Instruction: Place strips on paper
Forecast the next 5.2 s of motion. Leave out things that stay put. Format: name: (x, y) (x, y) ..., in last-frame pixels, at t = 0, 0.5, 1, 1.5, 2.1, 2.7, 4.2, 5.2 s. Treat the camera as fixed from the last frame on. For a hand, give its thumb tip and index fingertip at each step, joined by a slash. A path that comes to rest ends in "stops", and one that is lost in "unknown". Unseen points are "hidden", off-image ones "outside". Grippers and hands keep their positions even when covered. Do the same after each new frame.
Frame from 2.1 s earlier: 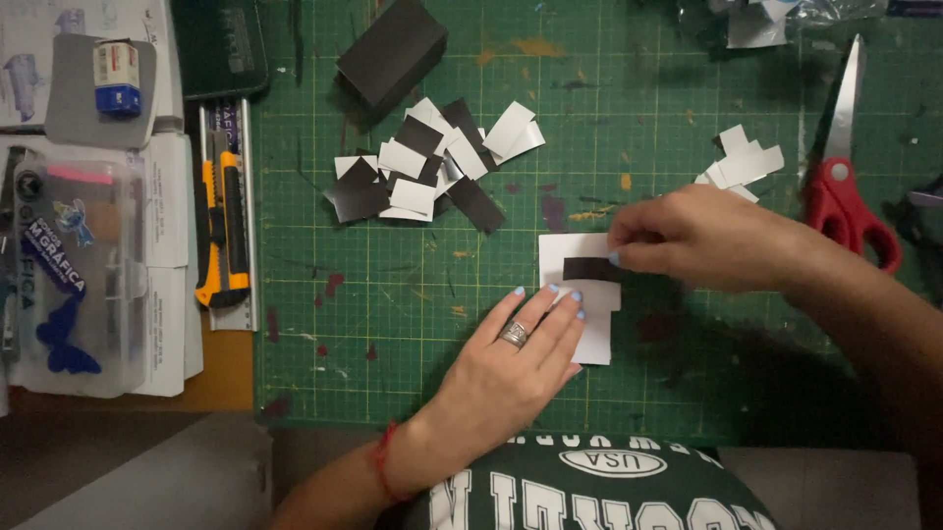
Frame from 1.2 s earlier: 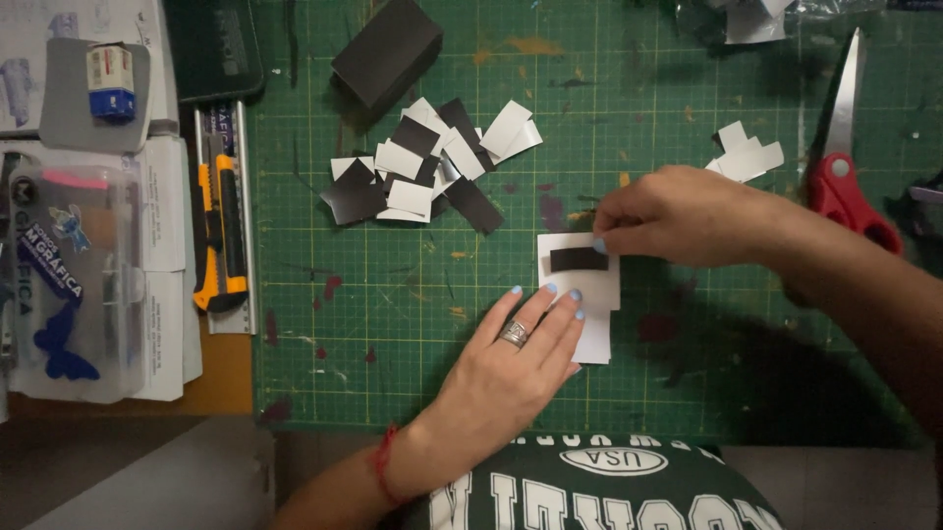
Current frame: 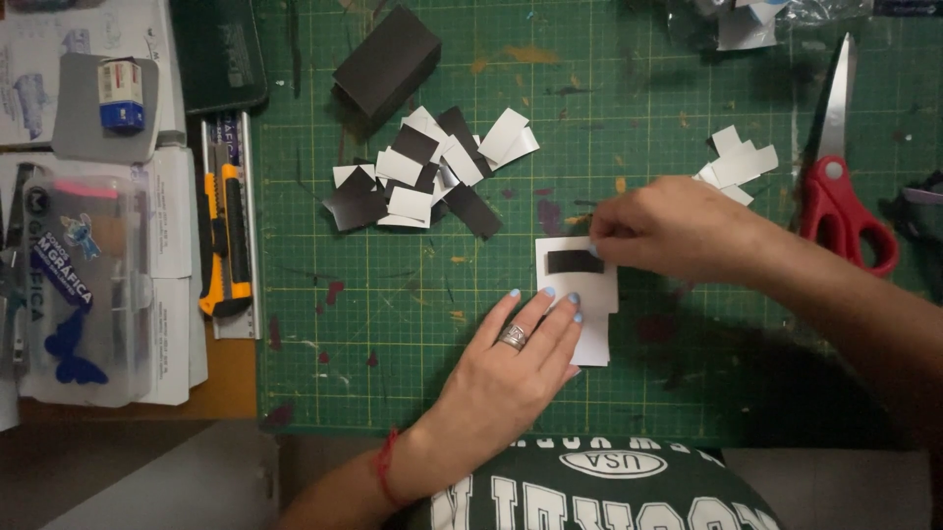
black magnetic strip: (575, 262) (575, 260) (575, 260) (578, 262) outside stops
white tabbed card: (579, 296) (579, 296) (579, 296) (579, 296) (585, 292) (392, 70) outside outside
left hand: (575, 362)/(578, 322) (575, 359)/(577, 321) (572, 369)/(576, 320) (585, 367)/(564, 269) (582, 361)/(582, 318) (347, 119)/(318, 132) (507, 147)/(475, 119) (502, 147)/(490, 121)
right hand: (594, 247)/(603, 252) (595, 250)/(605, 245) (590, 250)/(607, 241) (593, 246)/(610, 236) (629, 234)/(624, 218) (664, 201)/(656, 180) (665, 184)/(664, 167) (645, 187)/(646, 174)

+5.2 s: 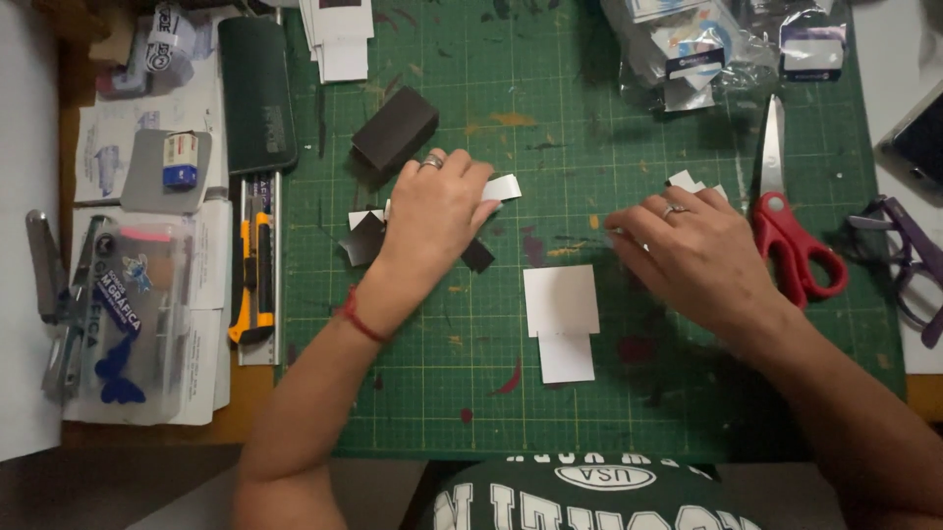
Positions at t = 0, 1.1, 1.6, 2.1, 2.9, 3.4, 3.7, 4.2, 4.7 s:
black magnetic strip: hidden (559, 254) (585, 252) (576, 248) (590, 214) (590, 212) (588, 213) (586, 220) (589, 224)
left hand: (492, 206)/(480, 185) (543, 251)/(546, 251) (571, 259)/(581, 246) (587, 261)/(583, 246) (567, 271)/(579, 216) (577, 278)/(579, 214) (580, 280)/(587, 218) (585, 293)/(580, 221) (591, 301)/(583, 221)
right hand: (614, 237)/(614, 225) (596, 263)/(590, 217) (605, 259)/(603, 251) (595, 253)/(581, 239) (621, 235)/(598, 224) (616, 228)/(598, 210) (615, 228)/(595, 210) (603, 231)/(592, 222) (611, 228)/(600, 221)

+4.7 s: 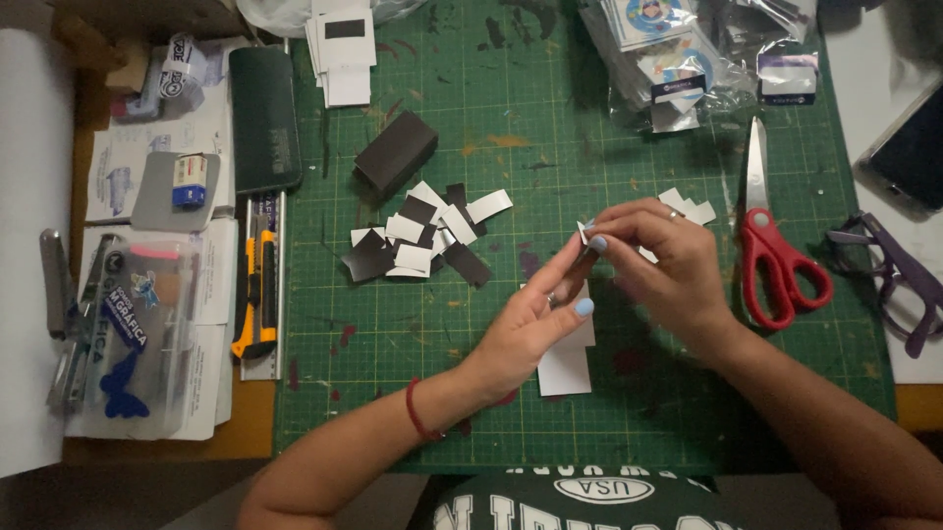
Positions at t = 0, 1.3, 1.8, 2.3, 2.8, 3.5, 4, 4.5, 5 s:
black magnetic strip: (584, 236) (585, 237) (587, 237) (586, 237) (588, 238) (570, 270) (575, 269) (586, 273) (579, 257)
white backing paper strip: hidden hidden hidden hidden hidden hidden (577, 263) (592, 263) (688, 205)
left hand: (587, 309)/(578, 233) (589, 320)/(582, 241) (590, 321)/(583, 245) (589, 319)/(582, 244) (583, 310)/(582, 245) (580, 287)/(574, 265) (572, 280)/(573, 272) (582, 285)/(579, 277) (554, 273)/(555, 276)
right hand: (605, 239)/(595, 233) (604, 246)/(593, 238) (606, 247)/(593, 243) (606, 248)/(594, 240) (603, 253)/(593, 243) (587, 272)/(578, 270) (603, 261)/(590, 261) (608, 268)/(600, 260) (685, 198)/(683, 176)

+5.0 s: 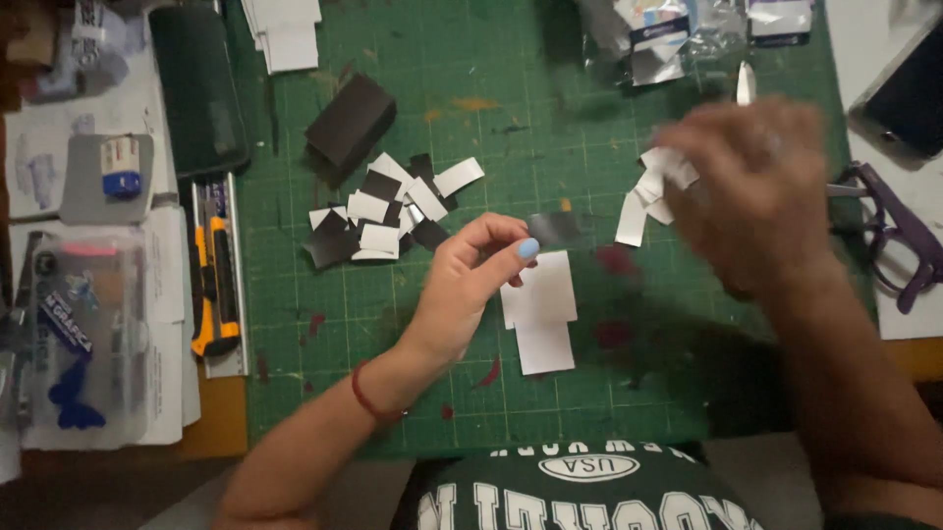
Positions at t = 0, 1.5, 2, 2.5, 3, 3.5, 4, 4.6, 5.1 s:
black magnetic strip: (556, 228) (541, 288) stops
left hand: (530, 246)/(531, 250) (507, 284)/(513, 278) (539, 363)/(502, 276) (539, 367)/(500, 270) (540, 365)/(504, 274) (539, 364)/(506, 278) (538, 363)/(508, 285) (538, 363)/(511, 289) (538, 361)/(513, 291)
right hand: (667, 157)/(664, 134) (579, 283)/(577, 285) (571, 275)/(566, 275) (562, 274)/(561, 276) (559, 273)/(563, 276) (557, 272)/(559, 272) (556, 271)/(561, 270) (557, 270)/(564, 270) (556, 270)/(570, 267)

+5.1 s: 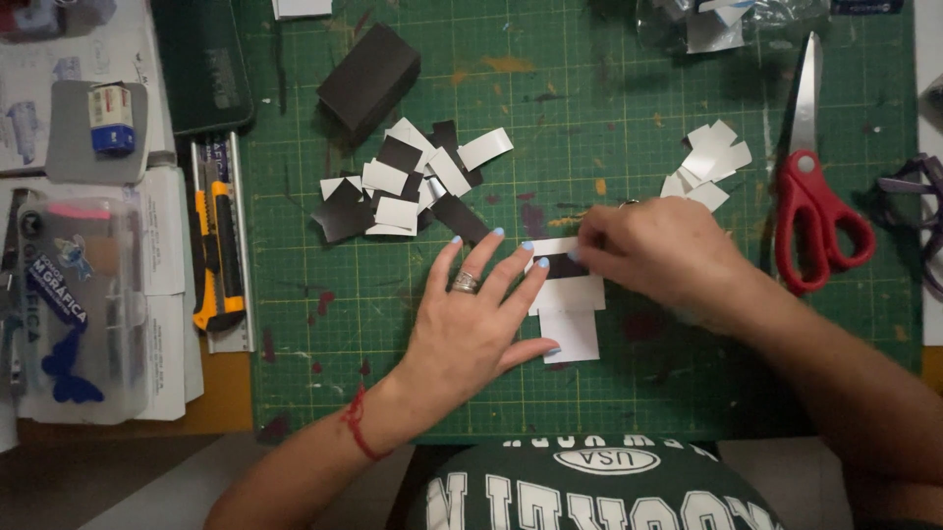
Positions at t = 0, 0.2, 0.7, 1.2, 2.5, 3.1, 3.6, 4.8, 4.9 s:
white tabbed card: (567, 296) (567, 296) (567, 296) (567, 296) outside outside stops
black magnetic strip: (563, 266) (563, 265) (562, 265) (561, 262) outside outside stops
small stack of white-backed cards: hidden hidden hidden hidden hidden hidden hidden outside (730, 36)
left hand: (560, 343)/(539, 269) (559, 341)/(535, 267) (554, 342)/(535, 260) (555, 336)/(538, 258) (267, 30)/(282, 29) (480, 18)/outside (519, 116)/(531, 73) (513, 265)/(523, 225) (509, 263)/(519, 225)
right hand: (582, 248)/(595, 245) (571, 250)/(623, 231) (584, 246)/(621, 231) (587, 243)/(617, 234) (601, 231)/(601, 222) (690, 119)/(723, 31) (732, 59)/(744, 47) (659, 140)/(696, 11) (685, 190)/(716, 59)

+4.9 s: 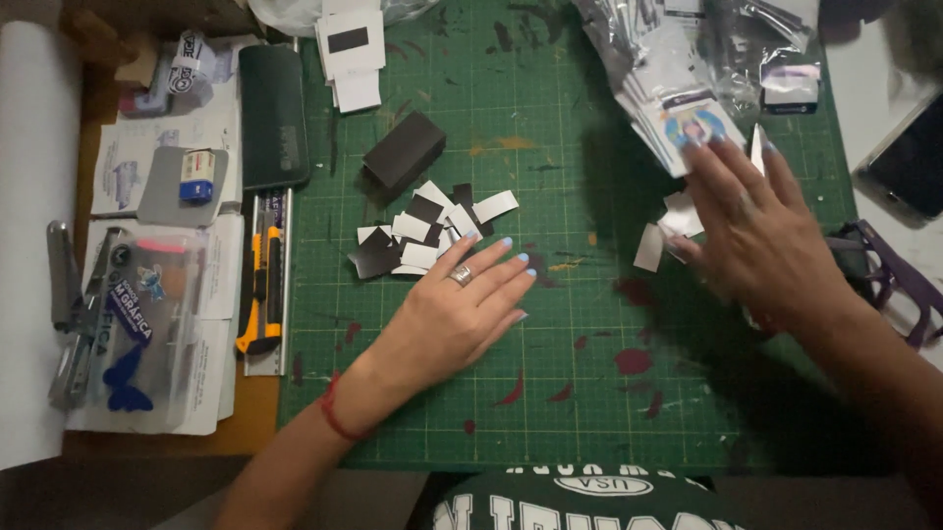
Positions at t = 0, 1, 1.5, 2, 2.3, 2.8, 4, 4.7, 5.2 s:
small stack of white-backed cards: (695, 135) (551, 315) (560, 357) (562, 353) (573, 337) (535, 321) (539, 348) stops
tabbed card with blue cartoon print: hidden (665, 369) (663, 368) (684, 384) (664, 345) (579, 347) (571, 349) (567, 340) (567, 340)
tabbed card with blue cartoon print: hidden (699, 192) (699, 192) (699, 192) (699, 192) (699, 192) (699, 192) (699, 192) (668, 210)
left hand: (521, 310)/(530, 278) (546, 323)/(552, 291) (543, 353)/(521, 265) (511, 411)/(547, 356) (537, 398)/(546, 354) (535, 405)/(540, 339) (538, 396)/(531, 337) (553, 414)/(535, 329) (536, 415)/(542, 341)
right hand: (670, 253)/(687, 152) (604, 279)/(568, 291) (675, 390)/(682, 308) (748, 353)/(723, 343) (764, 375)/(730, 336) (582, 312)/(565, 292) (596, 392)/(597, 306) (668, 301)/(669, 227) (690, 239)/(647, 182)

